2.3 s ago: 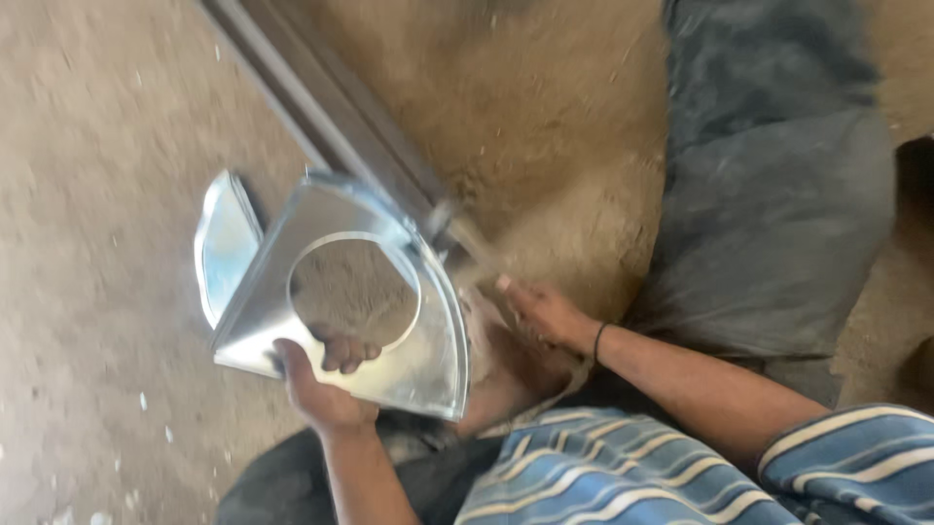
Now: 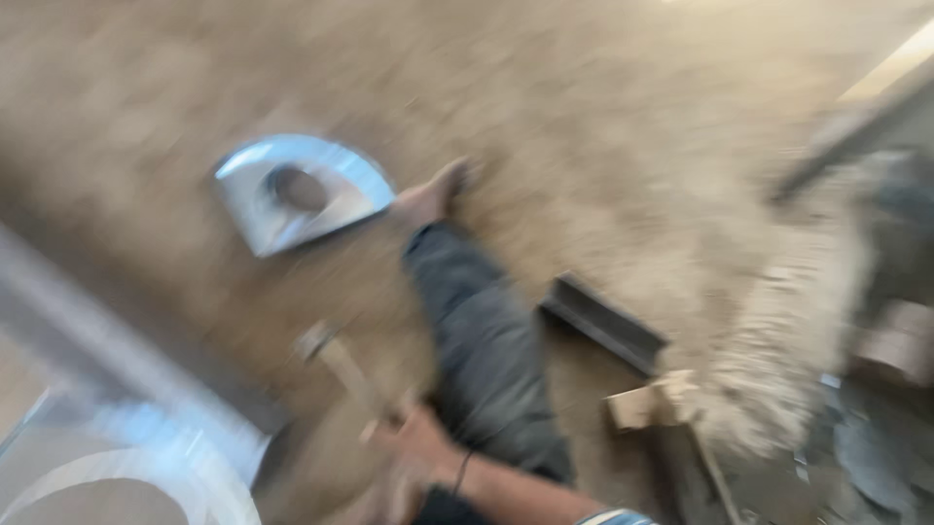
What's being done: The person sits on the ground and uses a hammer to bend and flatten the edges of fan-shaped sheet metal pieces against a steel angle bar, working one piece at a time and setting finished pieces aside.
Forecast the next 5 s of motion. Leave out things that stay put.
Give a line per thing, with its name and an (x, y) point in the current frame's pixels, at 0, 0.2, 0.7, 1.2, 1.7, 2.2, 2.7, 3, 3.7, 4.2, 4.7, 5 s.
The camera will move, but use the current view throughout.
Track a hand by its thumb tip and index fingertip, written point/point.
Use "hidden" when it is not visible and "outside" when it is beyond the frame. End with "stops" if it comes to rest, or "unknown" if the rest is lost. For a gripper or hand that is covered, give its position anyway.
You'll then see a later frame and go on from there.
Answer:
wooden-handled hammer: (350, 379) (346, 373) (345, 391) (352, 394) (332, 401) (319, 417) (310, 450) (362, 368) (345, 398) (327, 422) (341, 424) (330, 397)
fan-shaped metal sheet with round hole: (95, 459) outside outside outside outside outside outside outside outside outside outside outside
left hand: (53, 519)/(138, 475) outside outside outside outside outside outside outside outside outside outside outside
right hand: (366, 437)/(371, 413) (373, 429)/(378, 419) (355, 444)/(365, 441) (346, 441)/(348, 454) (340, 435)/(346, 453) (343, 451)/(355, 486) (350, 453)/(364, 489) (367, 424)/(362, 459) (361, 438)/(368, 476) (351, 449)/(363, 486) (349, 459)/(371, 477) (358, 434)/(361, 458)

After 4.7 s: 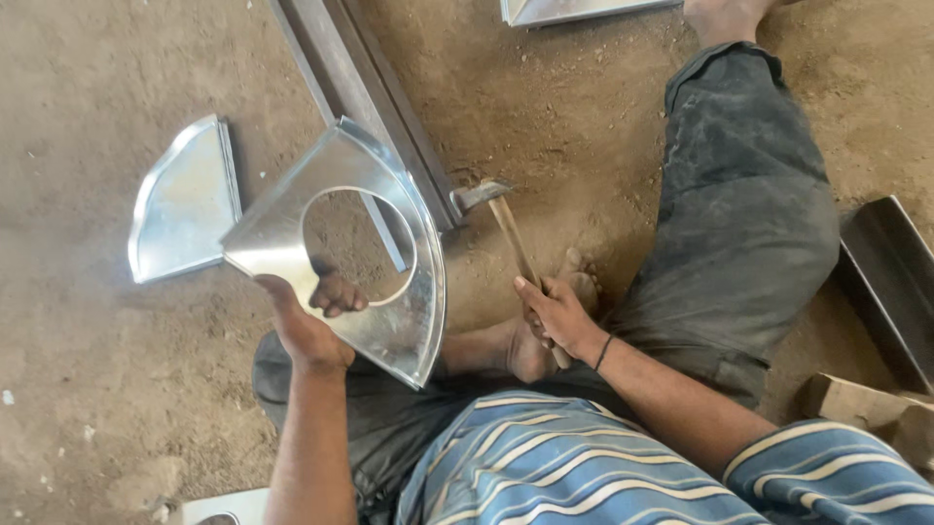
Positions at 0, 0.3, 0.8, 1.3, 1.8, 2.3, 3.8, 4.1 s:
wooden-handled hammer: (515, 245) (515, 214) (497, 243) (512, 229) (510, 242) (488, 234) (532, 201) (506, 210)
fan-shaped metal sheet with round hole: (295, 245) (296, 252) (294, 259) (291, 270) (291, 269) (286, 270) (292, 286) (289, 272)
left hand: (247, 285)/(324, 270) (224, 300)/(321, 279) (225, 324)/(321, 301) (207, 332)/(315, 311) (198, 328)/(310, 308) (193, 327)/(305, 310) (224, 320)/(307, 322) (218, 310)/(306, 313)
right hand: (510, 281)/(522, 307) (528, 265)/(521, 286) (504, 282)/(504, 311) (520, 274)/(514, 305) (505, 278)/(508, 284) (501, 278)/(501, 306) (529, 266)/(519, 292) (515, 264)/(508, 301)

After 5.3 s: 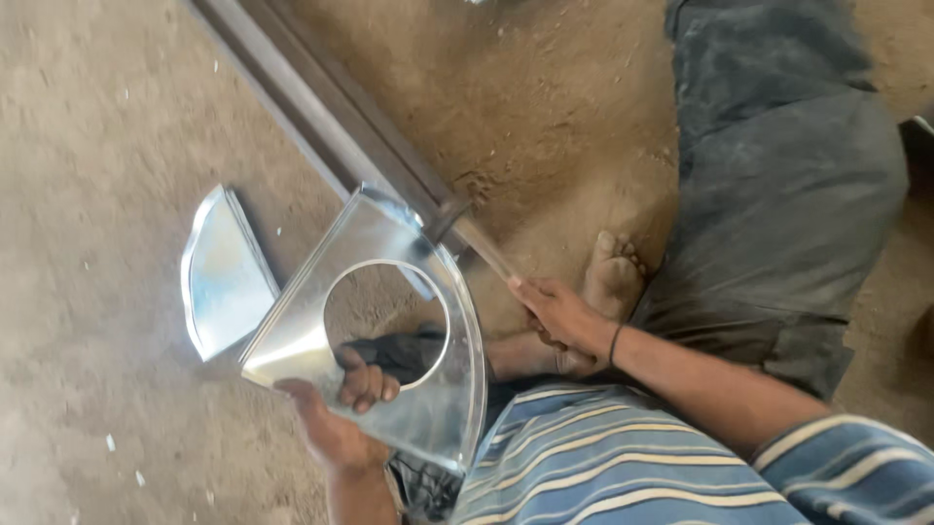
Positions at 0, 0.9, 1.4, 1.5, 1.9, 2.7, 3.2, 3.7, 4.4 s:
wooden-handled hammer: (485, 251) (523, 200) (513, 235) (513, 232) (508, 228) (532, 231) (500, 255) (519, 211) (521, 229)
fan-shaped metal sheet with round hole: (315, 330) (324, 351) (321, 357) (319, 351) (319, 348) (327, 366) (319, 361) stops
left hand: (272, 390)/(349, 364) (276, 393)/(350, 383) (273, 400)/(345, 389) (271, 400)/(345, 385) (273, 393)/(348, 381) (279, 404)/(346, 398) (271, 397)/(340, 393) (273, 398)/(343, 391) (285, 396)/(347, 383)
right hand: (527, 275)/(538, 310) (550, 270)/(539, 294) (542, 268)/(531, 286) (533, 267)/(538, 300) (534, 271)/(540, 307) (542, 280)/(541, 301) (529, 272)/(540, 303) (537, 269)/(541, 309) (537, 278)/(544, 313)

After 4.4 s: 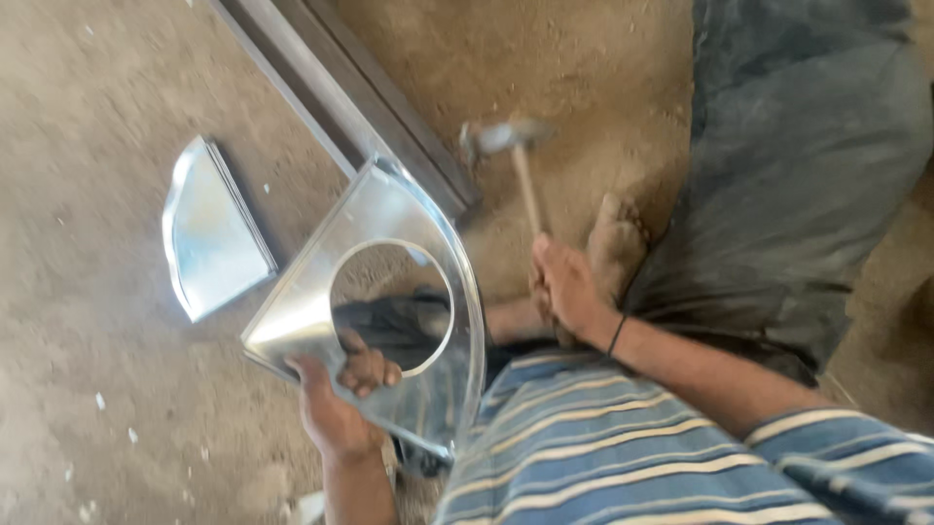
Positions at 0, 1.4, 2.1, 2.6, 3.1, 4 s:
wooden-handled hammer: (527, 187) (495, 212) (522, 196) (495, 196) (522, 178) (498, 188)
fan-shaped metal sheet with round hole: (321, 314) (309, 328) (310, 335) (305, 336) (305, 342) (294, 335)
left hand: (286, 353)/(349, 340) (266, 361)/(336, 358) (260, 363)/(329, 367) (260, 361)/(329, 364) (255, 361)/(323, 366) (250, 352)/(319, 359)
right hand: (541, 238)/(547, 273) (522, 246)/(537, 282) (537, 234)/(541, 270) (529, 246)/(538, 280) (538, 228)/(537, 268) (523, 240)/(533, 270)

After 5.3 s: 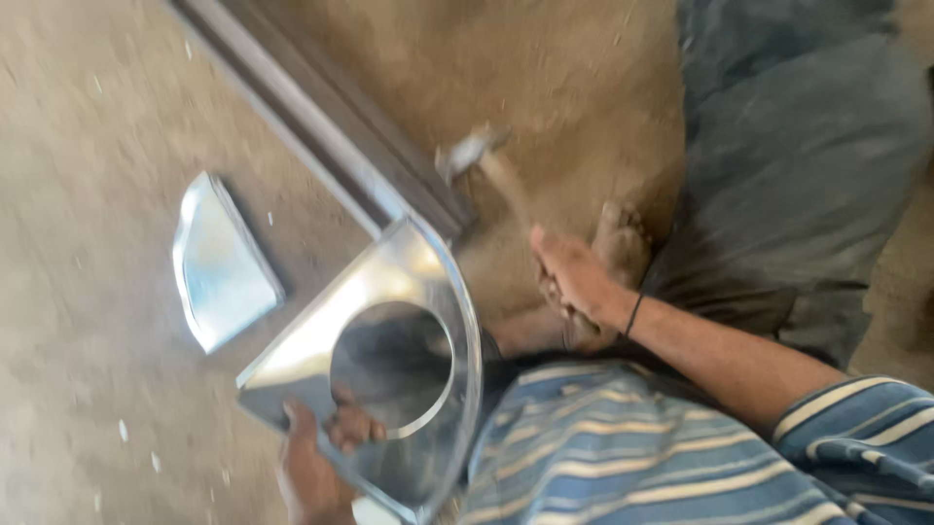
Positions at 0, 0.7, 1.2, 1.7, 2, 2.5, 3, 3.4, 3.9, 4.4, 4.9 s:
wooden-handled hammer: (509, 190) (519, 201) (493, 242) (507, 207) (508, 199) (495, 225) (495, 228) (505, 221) (518, 202) (520, 206) (513, 221)
fan-shaped metal sheet with round hole: (321, 372) (326, 363) (325, 355) (331, 387) (330, 386) (329, 380) (195, 346) (222, 336) stops
fan-shaped metal sheet with round hole: outside outside outside outside outside outside outside outside outside outside (268, 313)
left hand: (286, 397)/(344, 393) (297, 403)/(350, 393) (294, 399)/(351, 385) (294, 409)/(348, 403) (295, 412)/(351, 406) (289, 406)/(345, 394) (137, 416)/(156, 371) (201, 323)/(210, 320) outside outside (203, 350)/(258, 277)
right hand: (536, 241)/(542, 278) (537, 257)/(539, 295) (522, 274)/(536, 309) (527, 247)/(534, 287) (530, 244)/(537, 283) (509, 257)/(528, 281) (488, 252)/(507, 265) (482, 248)/(499, 259) (488, 220)/(503, 237) (488, 220)/(508, 238) (477, 237)/(493, 257)

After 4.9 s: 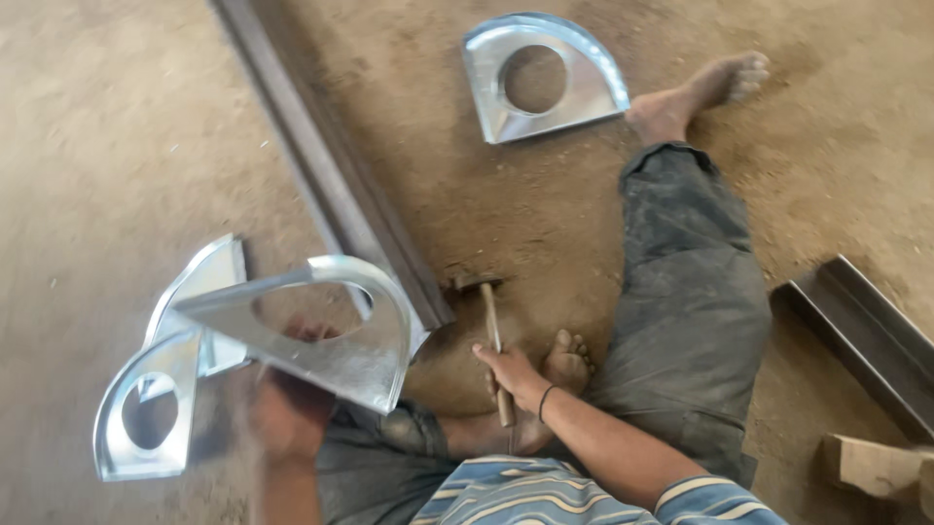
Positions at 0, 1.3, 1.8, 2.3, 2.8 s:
fan-shaped metal sheet with round hole: (299, 338) (255, 298) (285, 320) (289, 291) (294, 291)
left hand: (240, 354)/(297, 312) (309, 292)/(309, 290) (256, 302)/(273, 319) (267, 285)/(283, 284) (288, 286)/(295, 281)

